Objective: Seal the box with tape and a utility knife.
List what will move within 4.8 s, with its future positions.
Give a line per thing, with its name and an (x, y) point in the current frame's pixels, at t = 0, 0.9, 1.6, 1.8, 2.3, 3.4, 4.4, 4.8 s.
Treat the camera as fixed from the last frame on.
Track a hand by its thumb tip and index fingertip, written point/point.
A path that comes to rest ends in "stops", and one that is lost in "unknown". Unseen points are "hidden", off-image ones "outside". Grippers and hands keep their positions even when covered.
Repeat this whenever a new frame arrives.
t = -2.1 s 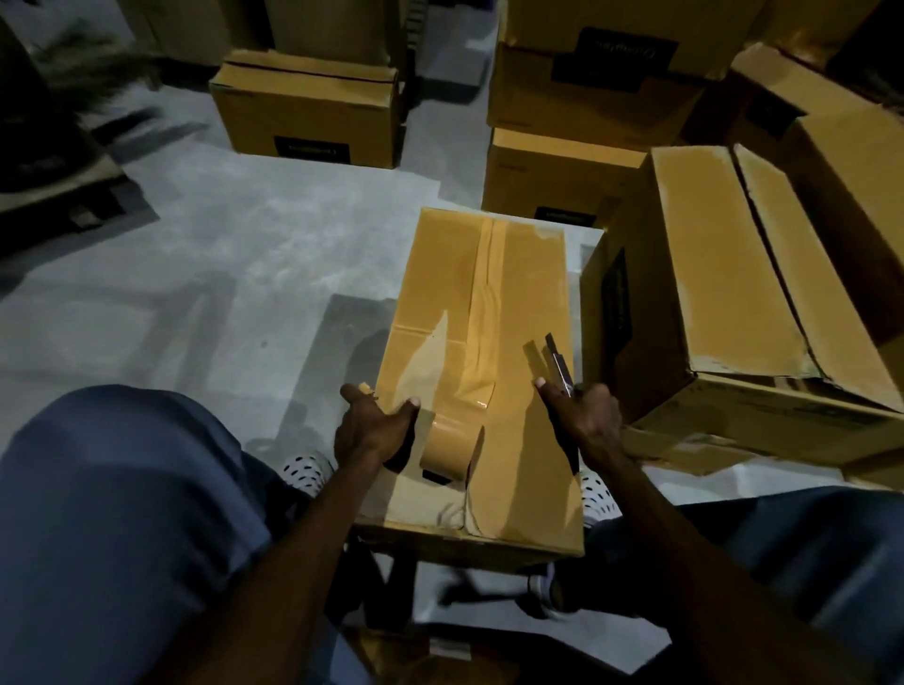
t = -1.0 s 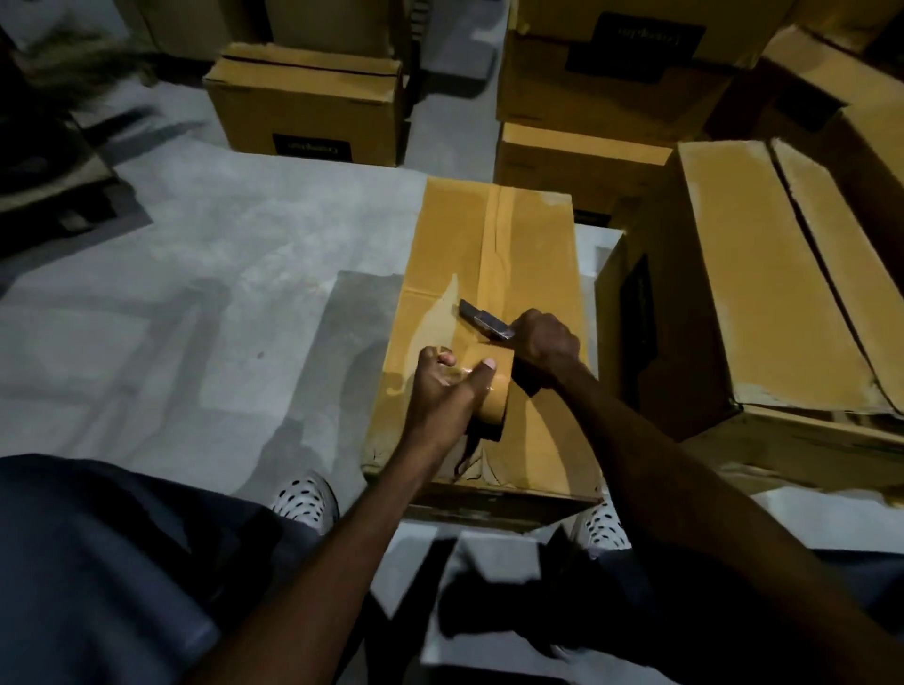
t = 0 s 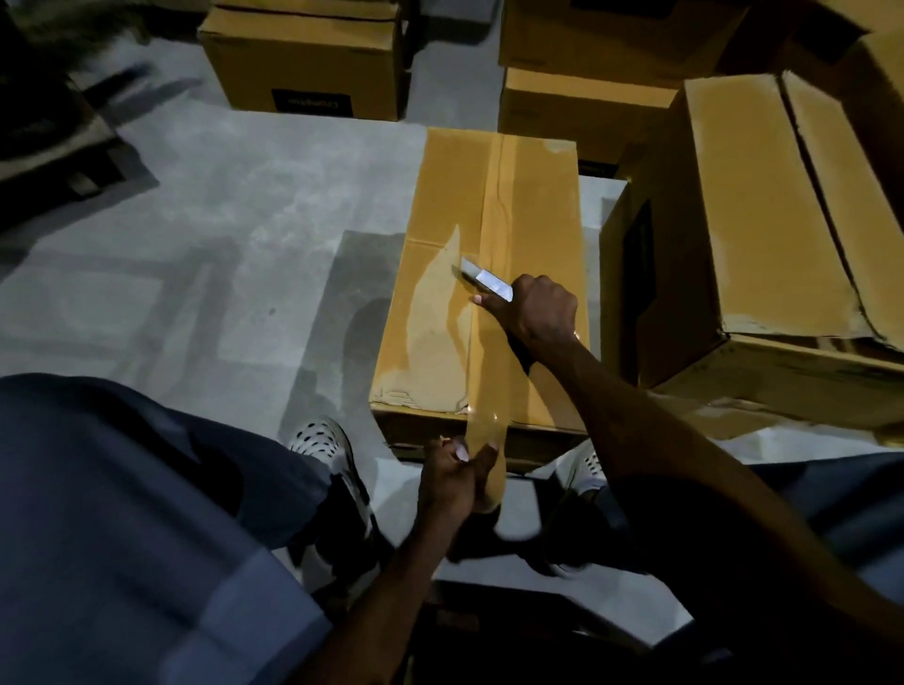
roll of brown packing tape: (484, 477) (472, 499) (472, 504) (459, 508) (440, 492) (427, 464) (422, 436) (380, 427)
utility knife: (490, 282) (500, 409) (498, 440) (541, 435) (504, 387) (465, 400) (547, 384) (583, 372)
left hand: (504, 437)/(469, 455) (495, 448)/(483, 450) (488, 445)/(484, 447) (470, 457)/(472, 462) (470, 464)/(466, 455) (462, 438)/(470, 414) (468, 425)/(405, 438) (429, 416)/(365, 426)
right hand: (480, 294)/(524, 303) (523, 417)/(516, 388) (510, 465)/(516, 454) (536, 437)/(538, 430) (481, 421)/(512, 397) (443, 442)/(450, 407) (516, 409)/(525, 413) (552, 397)/(556, 402)

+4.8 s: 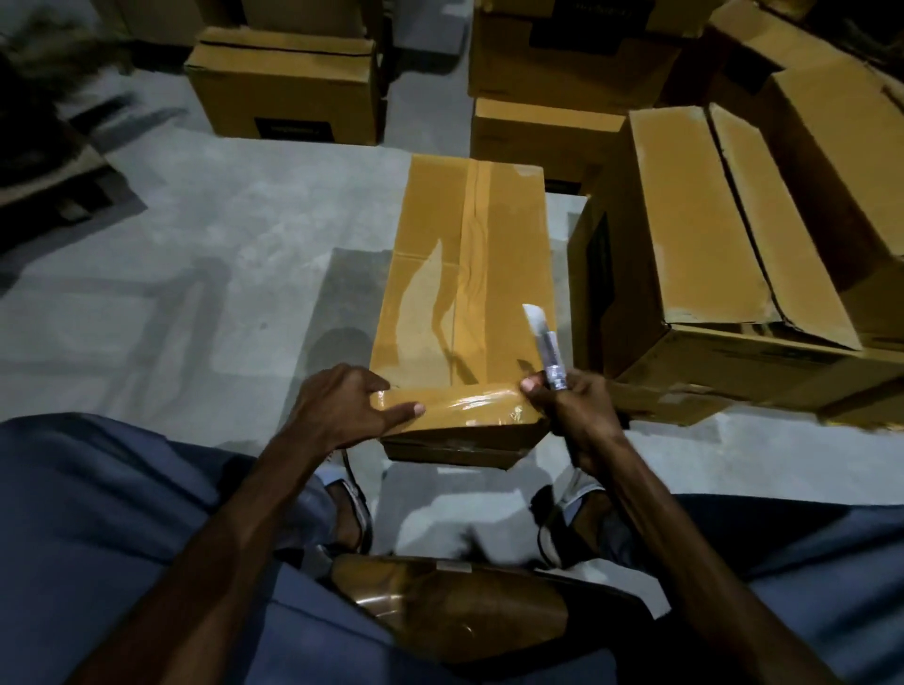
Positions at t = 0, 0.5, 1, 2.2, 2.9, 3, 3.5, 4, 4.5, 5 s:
cardboard box with a torn surface patch: (472, 290) (472, 290) (472, 290) (472, 290) (485, 275) (494, 273) (490, 282) stops
roll of brown packing tape: (379, 415) (322, 408) (336, 399) (396, 414) (396, 414) (396, 414) (399, 403) (377, 410) (372, 421) (367, 412)
utility knife: (549, 359) (605, 371) (589, 380) (552, 401) (614, 379) (618, 387) (494, 382) (472, 369) (431, 417) (415, 442)
left hand: (422, 400)/(367, 414) (379, 406)/(316, 402) (386, 402)/(346, 376) (468, 414)/(479, 390) (512, 401)/(520, 369) (511, 395)/(527, 357) (432, 403)/(404, 363) (411, 399)/(399, 390) (401, 388)/(397, 393) (375, 386)/(372, 394)
right hand: (525, 381)/(529, 385) (576, 392)/(581, 396) (564, 397)/(568, 399) (533, 417)/(544, 391) (594, 377)/(598, 362) (587, 388)/(588, 381) (492, 398)/(498, 367) (446, 392)/(475, 367) (416, 423)/(427, 445) (410, 449)/(418, 454)

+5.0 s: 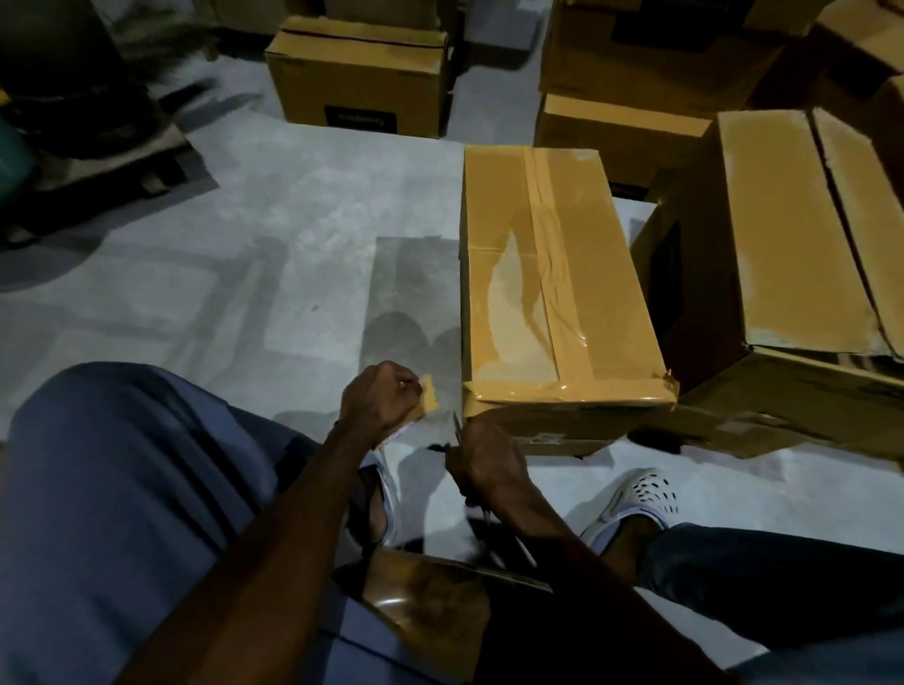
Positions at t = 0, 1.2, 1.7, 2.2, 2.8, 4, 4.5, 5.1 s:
cardboard box with a torn surface patch: (554, 282) (554, 282) (555, 291) (532, 319) (525, 393) (535, 318) stops
roll of brown packing tape: (412, 404) (418, 395) (449, 288) (421, 290) (405, 371) (519, 252) (530, 215) (450, 192)
utility knife: (460, 441) (493, 353) (649, 291) (645, 321) (628, 386) (577, 205) (682, 178) (679, 172)
left hand: (424, 379)/(419, 386) (428, 378)/(418, 364) (470, 300)/(433, 275) (453, 297)/(423, 276) (429, 369)/(430, 390) (537, 243)/(541, 233) (545, 199)/(530, 218) (494, 188)/(448, 204)
right hand: (455, 447)/(462, 453) (477, 387)/(504, 377) (632, 299)/(642, 298) (628, 318)/(636, 342) (615, 397)/(633, 419) (544, 234)/(553, 239) (627, 192)/(638, 190) (634, 175)/(643, 180)

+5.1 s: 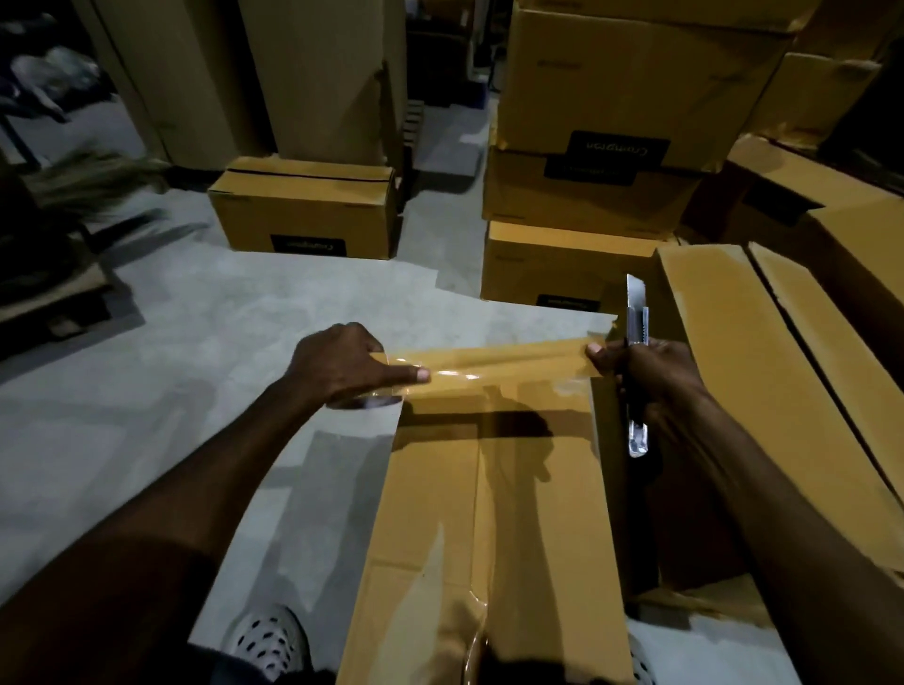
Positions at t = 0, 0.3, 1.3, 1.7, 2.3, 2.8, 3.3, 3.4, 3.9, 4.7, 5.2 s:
roll of brown packing tape: (364, 387) (360, 375) (389, 356) (390, 361) (391, 376) (387, 369) (387, 369) (387, 369) (384, 376) (342, 380) (337, 380)
utility knife: (637, 346) (624, 340) (622, 366) (618, 368) (608, 366) (590, 361) (544, 360) (539, 358) (487, 339) (468, 342) (397, 401)
left hand: (425, 365)/(372, 384) (415, 344)/(362, 361) (433, 338)/(385, 344) (430, 344)/(382, 352) (427, 348)/(391, 342) (463, 360)/(465, 362) (503, 370)/(476, 378) (504, 372)/(476, 374) (398, 348)/(406, 341) (381, 357)/(375, 367) (380, 349)/(371, 357)
right hand: (586, 348)/(597, 352) (580, 347)/(590, 349) (587, 369)/(597, 372) (586, 372)/(595, 379) (583, 376)/(600, 395) (568, 375)/(579, 390) (529, 376)/(543, 376) (523, 376)/(540, 373) (470, 350)/(476, 350) (459, 366)/(460, 351) (384, 395)/(393, 407)

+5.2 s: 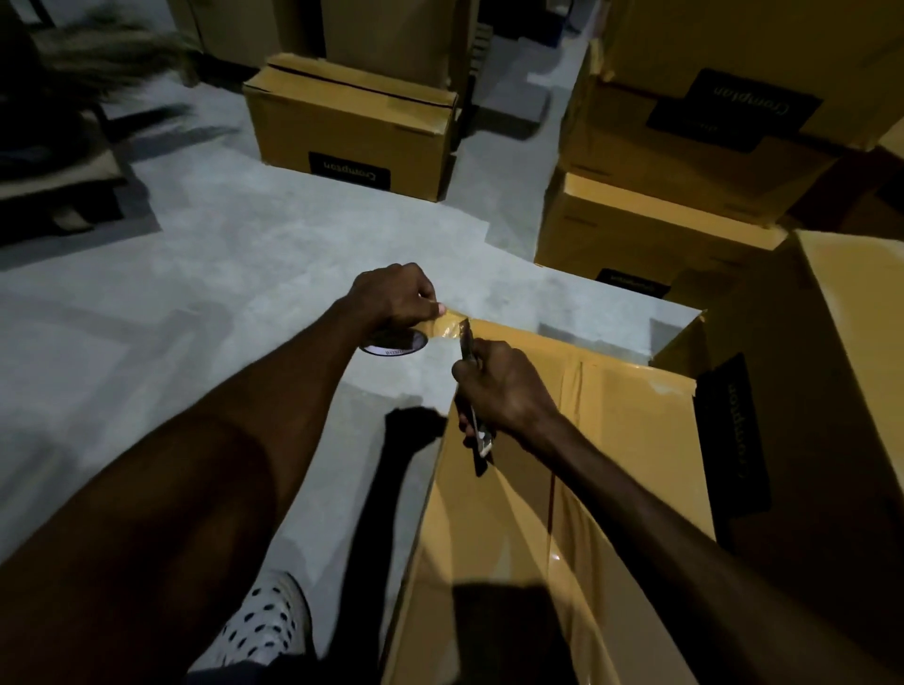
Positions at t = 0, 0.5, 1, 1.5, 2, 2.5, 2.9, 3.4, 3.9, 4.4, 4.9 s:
roll of brown packing tape: (394, 335) (398, 333) (402, 322) (364, 336) (291, 347) (41, 394) hidden hidden hidden hidden hidden
utility knife: (470, 374) (448, 373) (443, 385) (430, 365) (464, 367) (329, 429) hidden hidden hidden hidden hidden
left hand: (445, 303)/(431, 311) (439, 302)/(426, 299) (429, 290)/(413, 290) (414, 304)/(404, 310) (361, 309)/(337, 334) (191, 328)/(191, 301) unknown
right hand: (457, 364)/(462, 381) (437, 350)/(453, 341) (434, 365)/(455, 318) (424, 360)/(438, 333) (458, 350)/(475, 320) (297, 434)/(318, 417) unknown

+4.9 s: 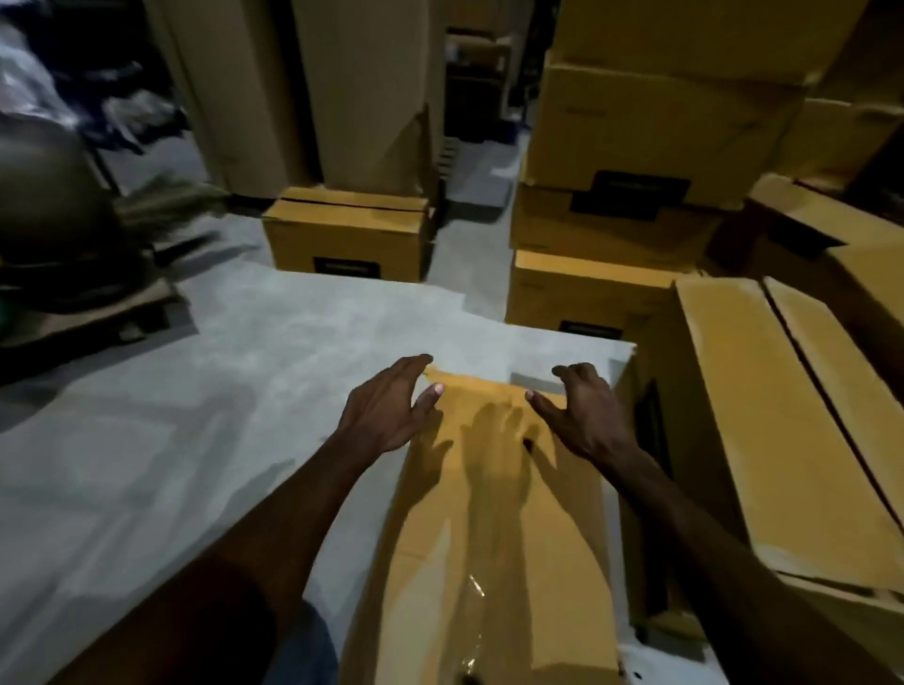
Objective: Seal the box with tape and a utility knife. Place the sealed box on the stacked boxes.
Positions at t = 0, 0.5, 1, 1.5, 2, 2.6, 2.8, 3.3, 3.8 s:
cardboard box with a torn surface patch: (492, 537) (502, 505) (520, 430) (482, 385) (481, 427) (446, 518) (454, 499) (440, 514) (429, 534)
left hand: (439, 379)/(429, 348) (452, 378)/(437, 371) (449, 246)/(407, 216) (461, 443)/(349, 382) (421, 474)/(347, 444) (356, 618)/(337, 583) (375, 600)/(355, 584) outside/(322, 684) (378, 610)/(339, 550)
right hand: (530, 393)/(555, 371) (556, 399)/(581, 408) (623, 278)/(669, 258) (504, 470)/(621, 399) (536, 487)/(615, 469) (525, 617)/(558, 577) (531, 584)/(549, 574) outside/(571, 618) outside/(489, 632)

